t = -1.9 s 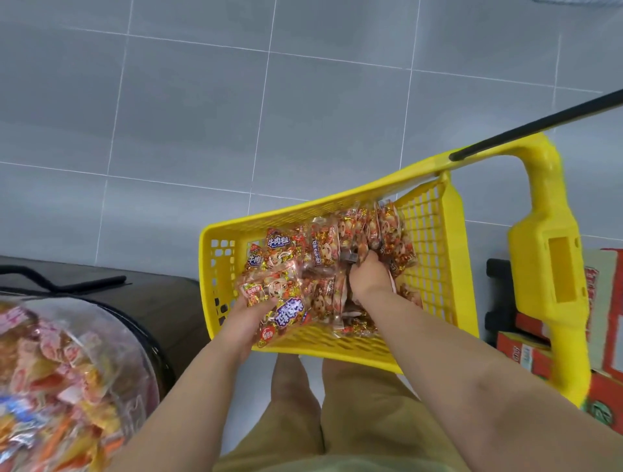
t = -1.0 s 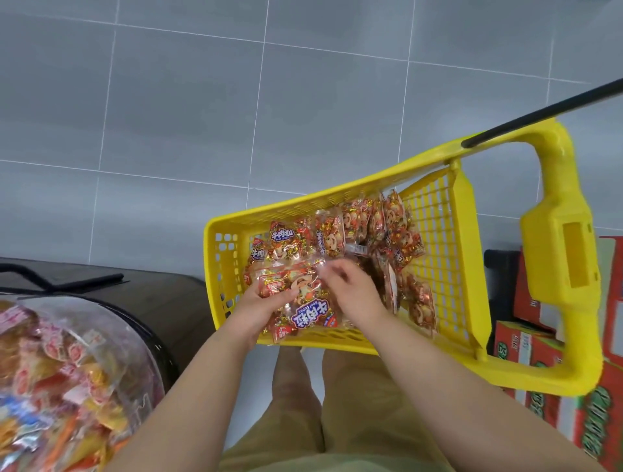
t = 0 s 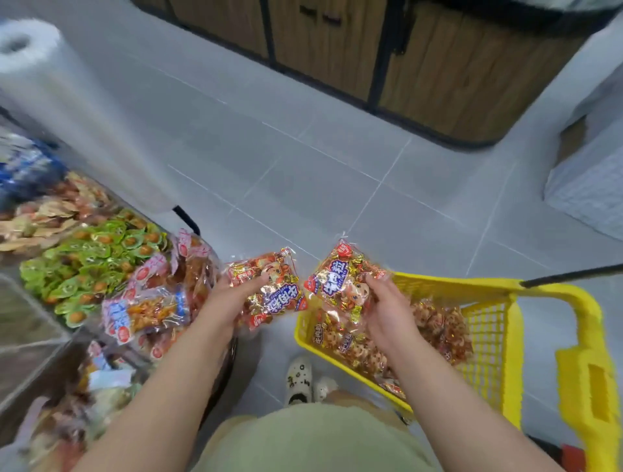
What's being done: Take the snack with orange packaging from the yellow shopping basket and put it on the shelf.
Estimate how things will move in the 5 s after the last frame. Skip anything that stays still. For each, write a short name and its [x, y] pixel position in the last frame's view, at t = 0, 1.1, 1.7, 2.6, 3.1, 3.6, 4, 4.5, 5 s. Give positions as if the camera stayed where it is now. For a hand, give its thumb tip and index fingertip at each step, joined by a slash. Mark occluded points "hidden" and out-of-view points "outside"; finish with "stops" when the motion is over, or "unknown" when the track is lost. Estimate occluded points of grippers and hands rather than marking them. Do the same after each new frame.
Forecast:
orange snack packet: [255, 286] outside outside outside outside outside outside outside outside
orange snack packet: [273, 287] outside outside outside outside outside outside outside outside
orange snack packet: [345, 279] outside outside outside hidden hidden hidden outside outside
left hand: [272, 278]/[259, 271] outside outside outside outside outside outside outside outside
right hand: [361, 280]/[358, 275] outside outside outside outside outside outside outside outside

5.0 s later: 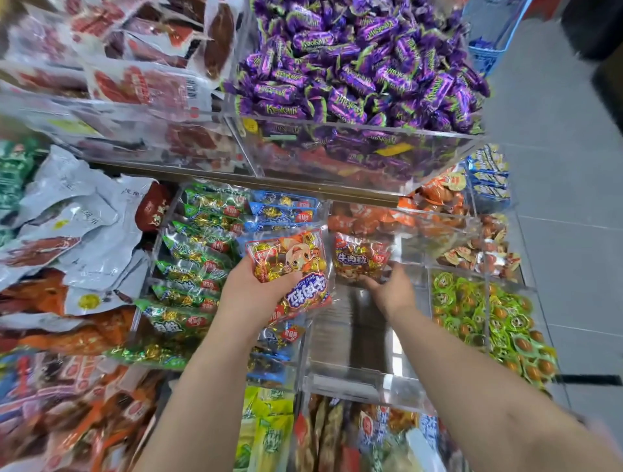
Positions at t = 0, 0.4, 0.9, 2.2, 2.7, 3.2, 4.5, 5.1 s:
orange snack packet: [290, 273] [296, 275] [375, 272] [357, 260] [355, 267] [355, 267] hidden hidden
left hand: [302, 271]/[284, 259] [291, 258]/[289, 254] [343, 252]/[338, 253] [324, 270]/[294, 216] [326, 270]/[296, 216] [415, 369]/[431, 367] outside outside
right hand: [360, 277]/[381, 266] [354, 267]/[385, 262] [362, 287]/[362, 274] [344, 273]/[387, 251] [367, 286]/[407, 277] [479, 409]/[480, 403] outside outside

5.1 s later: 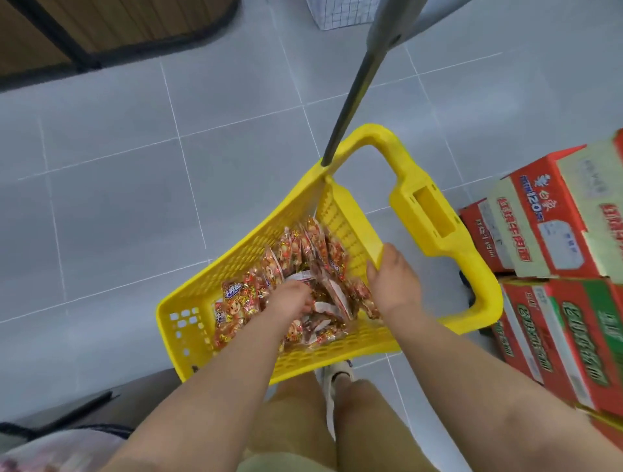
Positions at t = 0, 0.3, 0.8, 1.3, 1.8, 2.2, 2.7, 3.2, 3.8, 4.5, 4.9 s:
orange snack packet: hidden [332, 295] [317, 299] [312, 272] [337, 279] [368, 271] [369, 269] [370, 266] [376, 265] [375, 262] [377, 268]
orange snack packet: hidden hidden hidden hidden hidden [294, 248] [296, 244] [307, 261] [357, 273] [354, 273] [354, 278]
orange snack packet: hidden hidden hidden hidden hidden hidden hidden hidden hidden [310, 305] [300, 317]
left hand: [306, 291]/[311, 294] [341, 297]/[337, 312] [323, 289]/[322, 289] [287, 246]/[308, 263] [327, 275]/[310, 279] [319, 257]/[298, 252] [303, 263]/[306, 246] [285, 288]/[287, 272] [329, 295]/[340, 284] [315, 304]/[313, 306] [288, 325]/[284, 318]
right hand: [369, 260]/[386, 248] [369, 260]/[384, 246] [370, 262]/[385, 243] [373, 265]/[386, 243] [347, 273]/[349, 258] [381, 270]/[378, 265] [383, 266]/[382, 267] [376, 261]/[369, 263] [374, 273]/[371, 259] [371, 271]/[376, 260] [373, 272]/[368, 263]

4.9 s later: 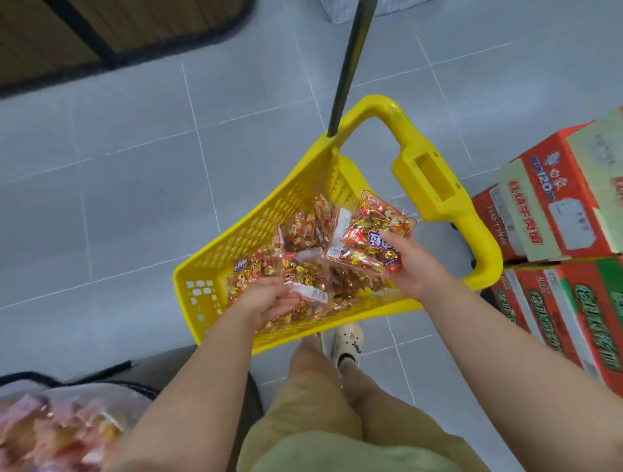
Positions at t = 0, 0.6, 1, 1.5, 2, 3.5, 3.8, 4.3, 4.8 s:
orange snack packet: [378, 232] [263, 285] outside outside outside outside outside outside outside
orange snack packet: [355, 241] [238, 313] outside outside outside outside outside outside outside
orange snack packet: [305, 283] [215, 389] outside outside outside outside outside outside outside
left hand: [293, 289]/[290, 284] [176, 380]/[187, 385] outside outside outside outside outside outside outside
right hand: [374, 234]/[370, 229] [250, 307]/[242, 309] outside outside outside outside outside outside outside

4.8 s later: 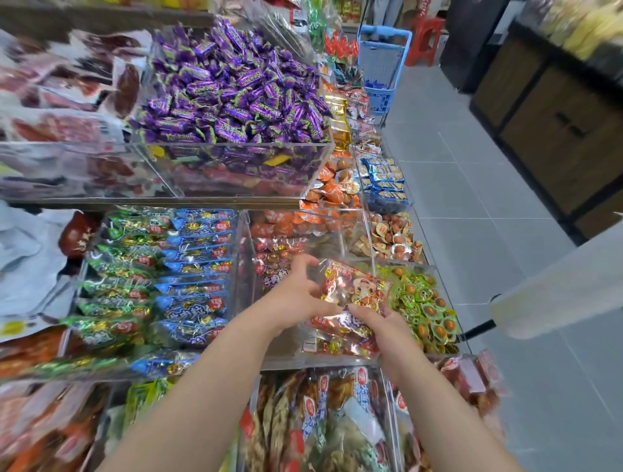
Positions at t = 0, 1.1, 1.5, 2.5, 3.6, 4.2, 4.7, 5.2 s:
orange snack packet: [350, 295] [331, 296] [290, 289] [282, 277] [288, 329] stops
orange snack packet: [339, 331] [362, 305] [388, 292] [381, 295] [326, 285] [331, 315] [281, 273] [280, 275]
left hand: [344, 306]/[321, 262] [345, 294]/[320, 269] [278, 287]/[284, 278] [280, 293]/[290, 249] [310, 275]/[312, 261] [331, 316]/[322, 306] [275, 327]/[271, 283] [293, 334]/[284, 298]
right hand: [343, 300]/[371, 290] [354, 295]/[372, 289] [394, 279]/[407, 280] [390, 289]/[411, 284] [365, 303]/[382, 275] [333, 293]/[337, 274] [364, 294]/[363, 279] [362, 297]/[376, 266]

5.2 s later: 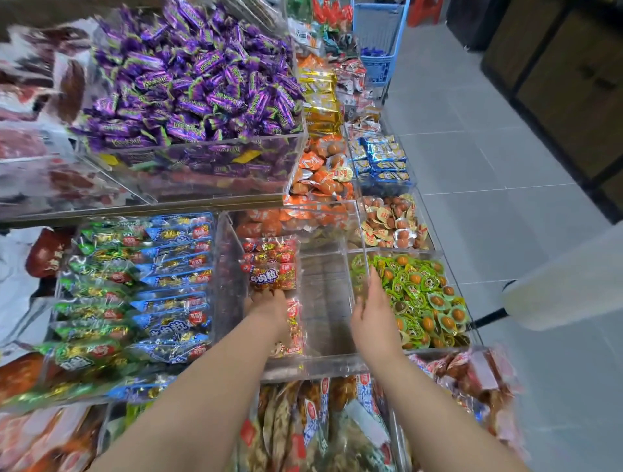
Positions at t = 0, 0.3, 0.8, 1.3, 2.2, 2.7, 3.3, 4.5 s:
orange snack packet: [287, 331] [291, 331] [281, 305] [274, 299] [277, 308] [270, 310] [270, 310] hidden
orange snack packet: [271, 276] [269, 278] [270, 271] [267, 278] [268, 282] [262, 327] hidden hidden
left hand: [289, 337]/[278, 299] [288, 335]/[284, 297] [285, 323]/[287, 252] [274, 314]/[311, 276] [281, 312]/[308, 270] [317, 350]/[323, 353] outside outside
right hand: [357, 298]/[371, 262] [362, 299]/[359, 272] [362, 298]/[364, 273] [361, 299]/[364, 274] [359, 311]/[360, 289] [429, 434]/[425, 423] outside outside

